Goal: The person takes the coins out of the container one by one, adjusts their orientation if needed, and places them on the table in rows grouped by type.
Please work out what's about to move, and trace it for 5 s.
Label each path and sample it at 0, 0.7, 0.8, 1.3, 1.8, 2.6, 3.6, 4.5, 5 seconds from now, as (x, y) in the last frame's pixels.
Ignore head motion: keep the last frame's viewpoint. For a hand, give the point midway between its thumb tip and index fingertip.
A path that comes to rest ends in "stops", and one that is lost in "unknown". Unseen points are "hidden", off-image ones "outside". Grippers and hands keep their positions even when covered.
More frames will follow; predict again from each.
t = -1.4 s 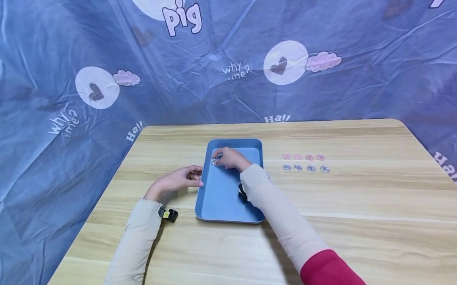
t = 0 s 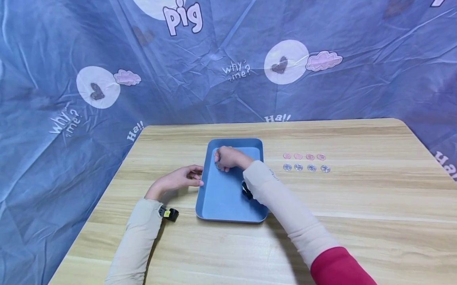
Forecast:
blue patterned coin: hidden (215, 154) (217, 152) (240, 137) (294, 138) (336, 154) (339, 169) stops
right hand: (221, 165) (219, 153) (220, 150) (245, 136) (298, 138) (344, 155) (345, 170) (350, 163) (343, 139)

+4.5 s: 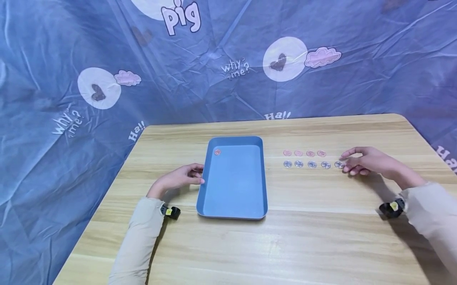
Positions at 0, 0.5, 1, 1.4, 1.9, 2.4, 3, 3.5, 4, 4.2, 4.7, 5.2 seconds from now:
right hand: (350, 159) (342, 135) (303, 119) (262, 118) (226, 125) (218, 137) (219, 146) (218, 148) (217, 151) (217, 151) (221, 155) (221, 156)

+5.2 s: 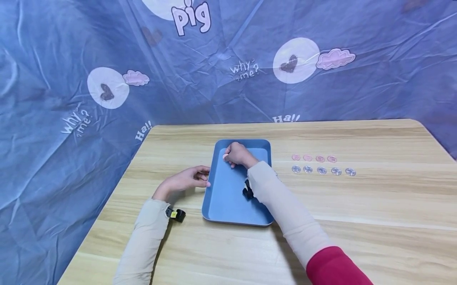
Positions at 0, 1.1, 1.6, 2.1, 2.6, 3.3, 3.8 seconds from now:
pink patterned coin: (226, 157) hidden (225, 145) (235, 133) (277, 125) (339, 130) (346, 148)
right hand: (228, 158) (229, 156) (226, 144) (236, 132) (280, 124) (345, 130) (352, 150)

